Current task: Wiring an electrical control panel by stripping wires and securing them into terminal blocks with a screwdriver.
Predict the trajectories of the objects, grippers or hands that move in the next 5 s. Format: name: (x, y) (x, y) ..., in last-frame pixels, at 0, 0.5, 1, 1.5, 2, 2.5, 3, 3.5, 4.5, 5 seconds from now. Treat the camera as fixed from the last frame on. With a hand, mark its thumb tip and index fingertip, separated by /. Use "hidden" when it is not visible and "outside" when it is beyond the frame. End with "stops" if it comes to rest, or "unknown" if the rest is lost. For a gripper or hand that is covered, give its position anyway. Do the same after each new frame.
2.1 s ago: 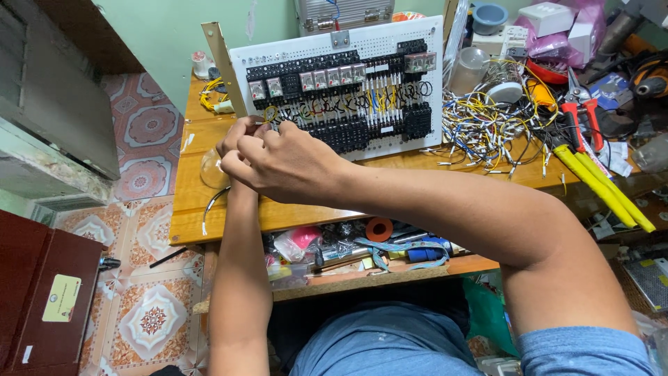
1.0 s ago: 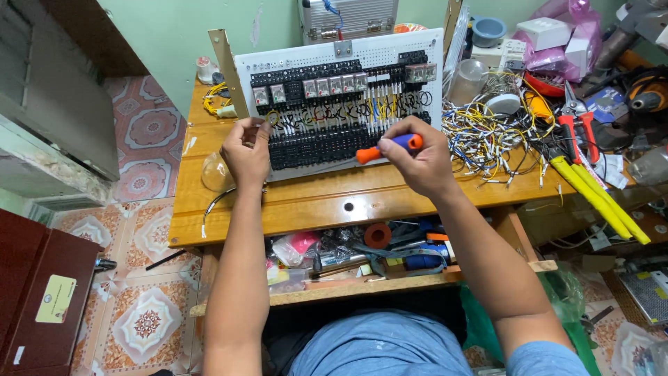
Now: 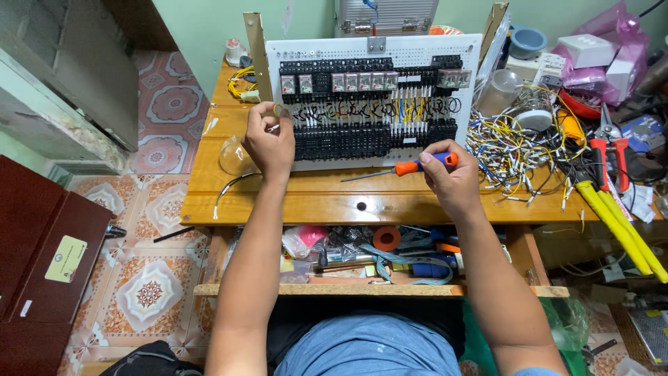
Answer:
left hand: (281, 111)/(276, 107) (283, 114)/(280, 101) (288, 117)/(267, 94) (289, 115)/(275, 104) (291, 120)/(274, 103) (292, 119)/(281, 105) (287, 108)/(277, 101) (287, 114)/(280, 104) (283, 107)/(280, 104) (287, 111)/(286, 109)
right hand: (422, 155)/(422, 156) (421, 156)/(421, 155) (418, 155)/(420, 155) (418, 158)/(419, 156) (419, 158)/(420, 156) (418, 159)/(419, 156) (417, 161)/(420, 158) (415, 162)/(418, 159) stops

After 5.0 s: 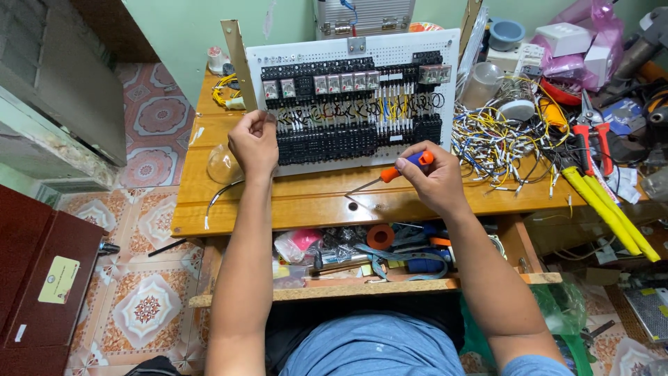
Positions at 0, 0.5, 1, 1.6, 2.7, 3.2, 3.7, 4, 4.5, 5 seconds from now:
orange and blue screwdriver: (389, 174) (389, 175) (388, 174) (387, 175) (387, 175) (386, 175) (385, 176) (385, 176) (384, 176) (357, 153)
right hand: (399, 161)/(402, 157) (399, 161)/(402, 157) (397, 162)/(400, 158) (397, 161)/(400, 158) (396, 161)/(401, 157) (397, 162)/(401, 158) (396, 163)/(399, 159) (396, 162)/(398, 159) (394, 164)/(397, 160) (370, 153)/(374, 143)

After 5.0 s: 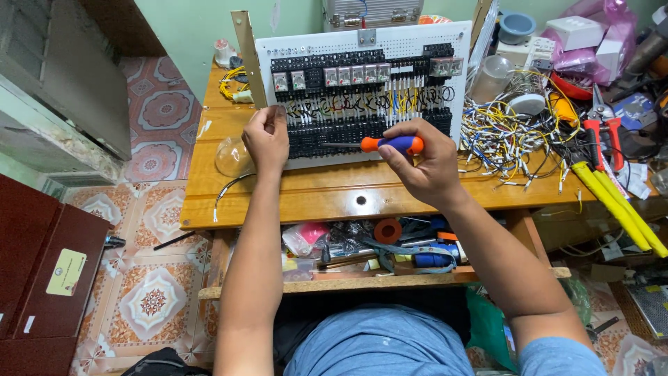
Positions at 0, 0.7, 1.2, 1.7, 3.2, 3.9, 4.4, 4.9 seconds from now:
orange and blue screwdriver: (369, 145) (305, 108) (295, 104) (288, 100) hidden hidden hidden (360, 140)
left hand: (282, 108)/(285, 110) (280, 108)/(284, 112) (280, 106)/(283, 115) (279, 107)/(282, 115) (271, 156)/(269, 154) (274, 133)/(274, 130) (282, 113)/(282, 111) (282, 108)/(278, 109)
right hand: (383, 145)/(387, 135) (306, 115)/(310, 97) (294, 115)/(301, 94) (283, 109)/(292, 90) (254, 120)/(251, 109) (251, 120)/(252, 116) (253, 122)/(258, 118) (370, 121)/(378, 116)

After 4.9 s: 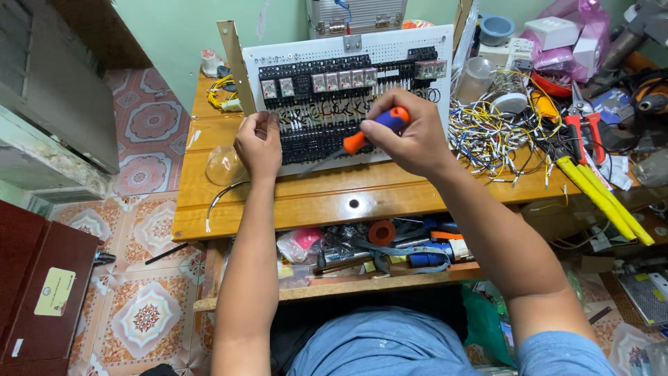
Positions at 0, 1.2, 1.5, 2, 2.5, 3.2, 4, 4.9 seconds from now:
orange and blue screwdriver: (354, 144) (374, 192) (374, 192) (374, 192) (395, 186) (432, 169) (501, 148) hidden
short yellow jumper wire: (276, 116) (276, 119) (278, 119) (278, 118) (275, 120) (268, 120) (263, 123) (263, 123)
left hand: (273, 116)/(270, 117) (275, 116)/(274, 119) (273, 117)/(275, 122) (274, 116)/(274, 122) (270, 118)/(272, 121) (262, 119)/(265, 122) (258, 121)/(258, 129) (254, 121)/(256, 136)
right hand: (363, 125)/(370, 120) (378, 172)/(379, 173) (378, 172)/(379, 173) (377, 173)/(379, 173) (395, 148)/(392, 157) (446, 124)/(433, 124) (529, 93)/(513, 104) (509, 166)/(502, 162)

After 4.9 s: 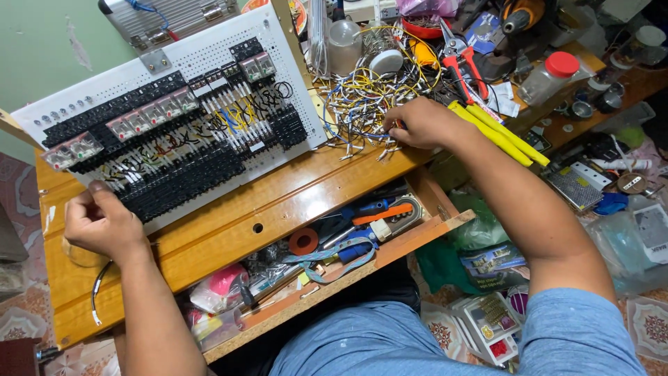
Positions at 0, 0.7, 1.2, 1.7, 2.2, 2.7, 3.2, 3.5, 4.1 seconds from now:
orange and blue screwdriver: hidden hidden hidden hidden hidden hidden hidden (391, 90) (412, 53)
short black wire with white ferrules: hidden hidden hidden hidden hidden hidden hidden (385, 106) (393, 75)
right hand: (394, 133)/(388, 129) (374, 124)/(377, 122) (374, 117)/(375, 113) (380, 123)/(381, 120) (398, 102)/(360, 101) (394, 87)/(384, 76) (387, 78)/(383, 83) (386, 112)/(386, 103) (393, 68)/(393, 62)

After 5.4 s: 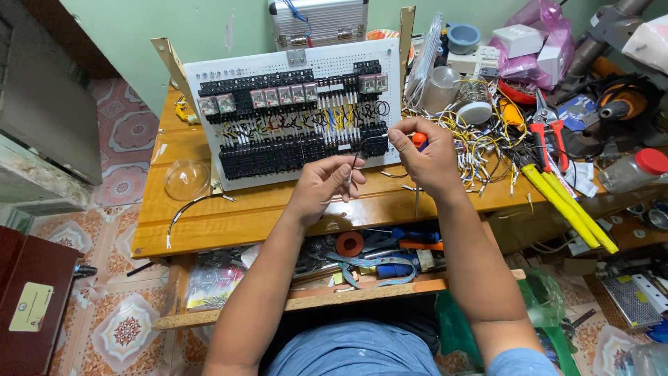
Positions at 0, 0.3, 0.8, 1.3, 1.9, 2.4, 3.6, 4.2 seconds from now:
orange and blue screwdriver: (419, 167) (410, 177) (396, 196) (389, 200) stops
short black wire with white ferrules: (363, 144) (356, 153) (351, 164) (357, 171) (354, 172) (356, 173) (351, 170) (351, 169)
left hand: (350, 164)/(362, 162) (353, 177)/(357, 170) (355, 180)/(353, 164) (358, 183)/(358, 179) (355, 178)/(360, 173) (357, 176)/(359, 178) (344, 173)/(351, 181) (348, 172)/(354, 177)
right hand: (395, 129)/(393, 131) (382, 145)/(383, 153) (358, 166)/(366, 185) (357, 160)/(363, 178) (355, 164)/(358, 165) stops

